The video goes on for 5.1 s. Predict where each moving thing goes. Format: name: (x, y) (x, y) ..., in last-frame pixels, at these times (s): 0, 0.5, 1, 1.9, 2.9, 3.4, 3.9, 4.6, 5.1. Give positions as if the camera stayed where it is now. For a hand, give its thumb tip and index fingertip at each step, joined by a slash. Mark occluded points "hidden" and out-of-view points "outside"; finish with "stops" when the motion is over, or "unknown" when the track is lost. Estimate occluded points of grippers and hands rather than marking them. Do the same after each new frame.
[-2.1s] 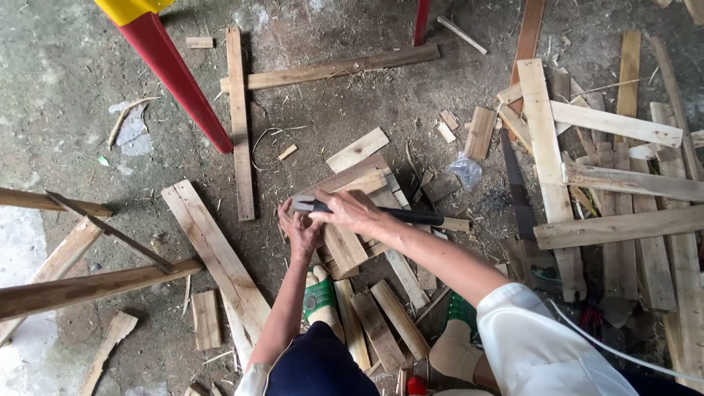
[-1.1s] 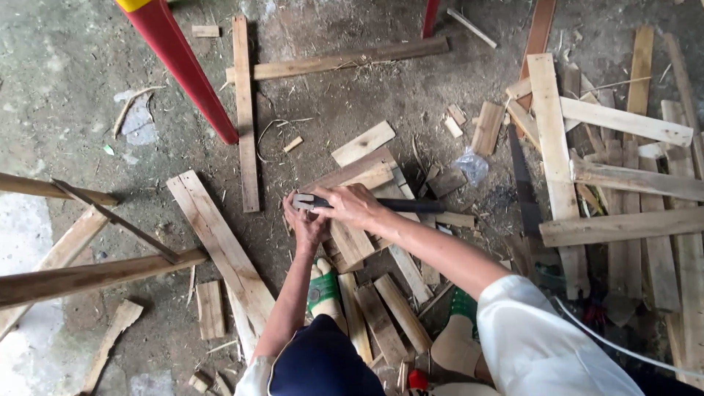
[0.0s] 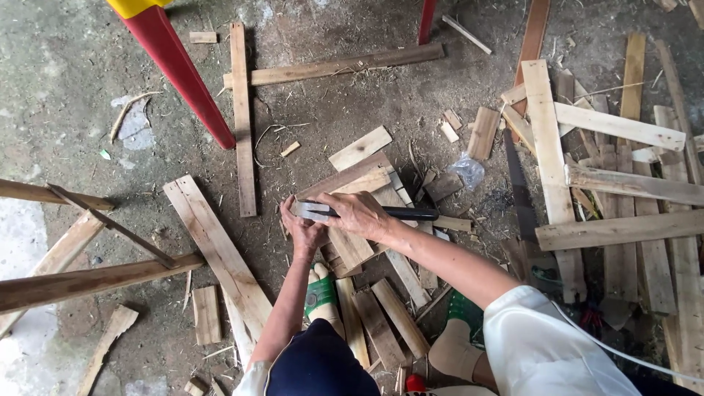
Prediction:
claw hammer with black handle: (357, 212) (359, 212) (359, 209) (360, 217) (363, 212) (358, 209) (358, 211) (421, 225) (415, 238)
U-shaped wooden slat assembly: (355, 201) (355, 201) (355, 201) (355, 201) (355, 201) (355, 201) (355, 201) (366, 204) (373, 196)
left hand: (326, 221)/(312, 205) (326, 219)/(304, 201) (325, 220)/(309, 204) (328, 223)/(308, 207) (330, 220)/(311, 209) (331, 220)/(305, 206) (327, 219)/(305, 206) (358, 207)/(344, 177) (362, 194)/(359, 168)
right hand: (318, 219)/(313, 204) (315, 221)/(310, 205) (315, 219)/(316, 206) (313, 221)/(315, 209) (314, 216)/(314, 200) (309, 217)/(308, 201) (312, 220)/(309, 202) (403, 197)/(409, 200) (404, 207)/(405, 205)

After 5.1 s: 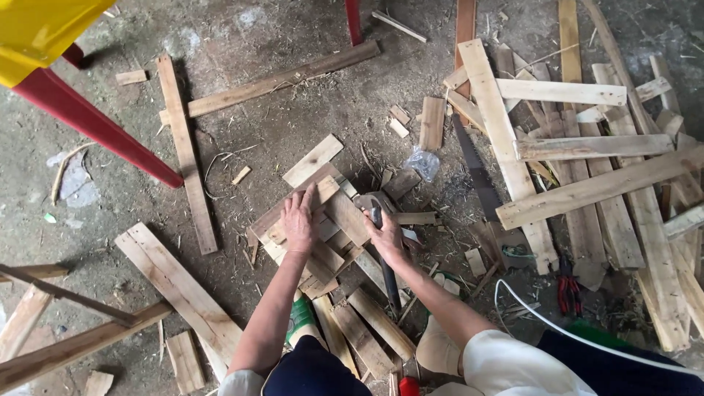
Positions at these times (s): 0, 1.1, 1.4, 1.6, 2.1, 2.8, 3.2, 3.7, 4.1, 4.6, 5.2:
claw hammer with black handle: (383, 244) (366, 194) (352, 199) (365, 183) (383, 203) (364, 192) (367, 194) (384, 253) (383, 241) (383, 244) (385, 222)
left hand: (323, 209)/(314, 184) (325, 207)/(313, 185) (324, 205)/(313, 184) (325, 204)/(314, 184) (324, 205)/(312, 184) (322, 209)/(313, 185) (322, 207)/(313, 185) (355, 277)/(344, 257) (338, 272)/(336, 261) (337, 278)/(335, 263) (328, 211)/(322, 190)
right hand: (366, 216)/(368, 212) (340, 183)/(346, 171) (330, 189)/(334, 176) (334, 173)/(346, 166) (356, 178)/(363, 178) (337, 176)/(345, 168) (344, 185)/(353, 184) (367, 231)/(375, 227) (357, 234)/(378, 214) (360, 235)/(379, 216) (358, 208)/(365, 192)

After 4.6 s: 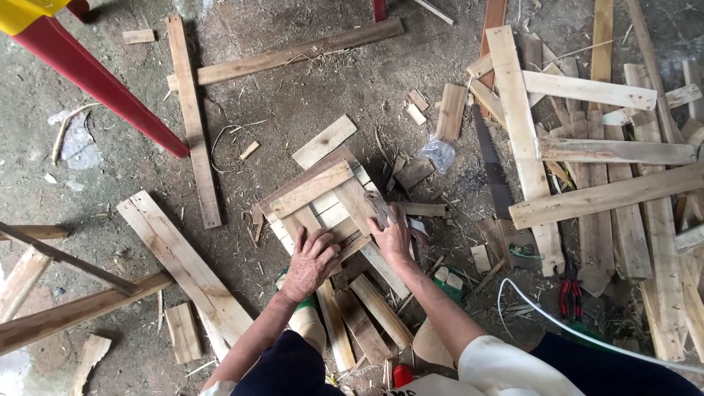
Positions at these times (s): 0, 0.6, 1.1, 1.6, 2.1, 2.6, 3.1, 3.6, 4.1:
claw hammer with black handle: (388, 231) (394, 209) (402, 223) (381, 185) (396, 201) (398, 224) (390, 240) (389, 240) (380, 173)
left hand: (341, 262)/(340, 248) (335, 194)/(330, 172) (332, 190)/(328, 168) stops
right hand: (366, 220)/(386, 202) (367, 193)/(375, 177) (379, 201)/(389, 191) (358, 168)/(366, 168) (374, 175)/(380, 173) (380, 196)/(391, 188) (382, 212)/(389, 206) (383, 210)/(390, 206) (348, 158)/(359, 154)

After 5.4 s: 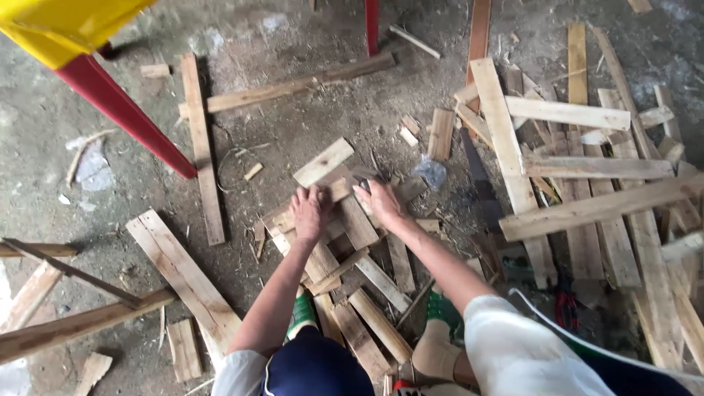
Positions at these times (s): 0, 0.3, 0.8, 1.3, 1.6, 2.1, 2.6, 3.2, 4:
claw hammer with black handle: (376, 199) (379, 183) (383, 184) (380, 182) (377, 187) (373, 191) (376, 191) (380, 178) (373, 204)
right hand: (354, 191)/(362, 195) (352, 165)/(356, 167) (358, 172)/(363, 171) (349, 168)/(358, 171) (344, 176)/(356, 174) (348, 178)/(358, 179) (344, 178)/(359, 185) (351, 165)/(366, 172) (347, 192)/(361, 197)

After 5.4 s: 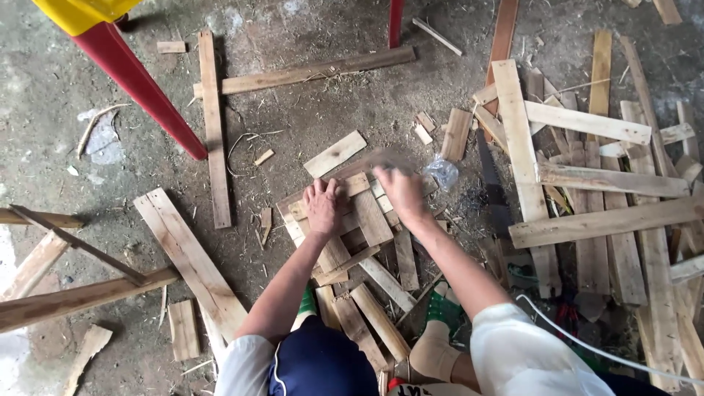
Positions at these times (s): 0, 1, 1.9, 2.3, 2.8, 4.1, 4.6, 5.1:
claw hammer with black handle: (396, 185) (399, 188) (444, 232) (442, 267) (450, 258) stops
U-shaped wooden slat assembly: (343, 215) (345, 216) (344, 217) (350, 217) (350, 218) (346, 210) (332, 223) (329, 219)
left hand: (343, 197)/(337, 189) (346, 201)/(338, 191) (344, 207)/(342, 189) (339, 214)/(338, 193) (347, 210)/(341, 192) (333, 212)/(327, 202) (323, 219)/(324, 219) (328, 227)/(330, 232)
right hand: (369, 167)/(376, 170) (368, 171)/(377, 171) (423, 201)/(439, 200) (446, 234)/(448, 243) (372, 230)/(388, 209) (408, 222)/(407, 214) (408, 232)/(402, 223) (386, 244)/(384, 226)

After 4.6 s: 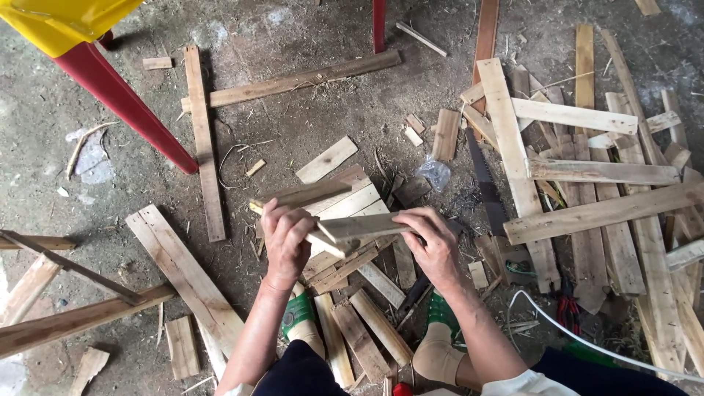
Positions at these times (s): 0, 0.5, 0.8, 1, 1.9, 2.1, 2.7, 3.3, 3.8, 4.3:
claw hammer with black handle: (427, 277) (427, 277) (427, 277) (427, 277) (427, 277) (427, 277) (427, 277) (427, 277) (427, 277) (445, 265)
U-shaped wooden slat assembly: (324, 223) (322, 220) (326, 223) (331, 227) (342, 204) (351, 205) (350, 204) (342, 205) stops
left hand: (316, 220)/(317, 221) (320, 228)/(323, 233) (327, 228)/(333, 232) (330, 226)/(339, 228) (339, 213)/(347, 219) (352, 223)/(359, 217) (376, 234)/(382, 208) (371, 231)/(374, 213) (374, 233)/(373, 218) (378, 230)/(380, 206)
right hand: (402, 228)/(395, 220) (380, 241)/(377, 223) (365, 259)/(369, 235) (371, 257)/(377, 234) (384, 231)/(381, 228) (389, 228)/(385, 223) (415, 221)/(411, 216) (379, 194)/(379, 185) (433, 208)/(430, 206) (431, 262)/(442, 266)

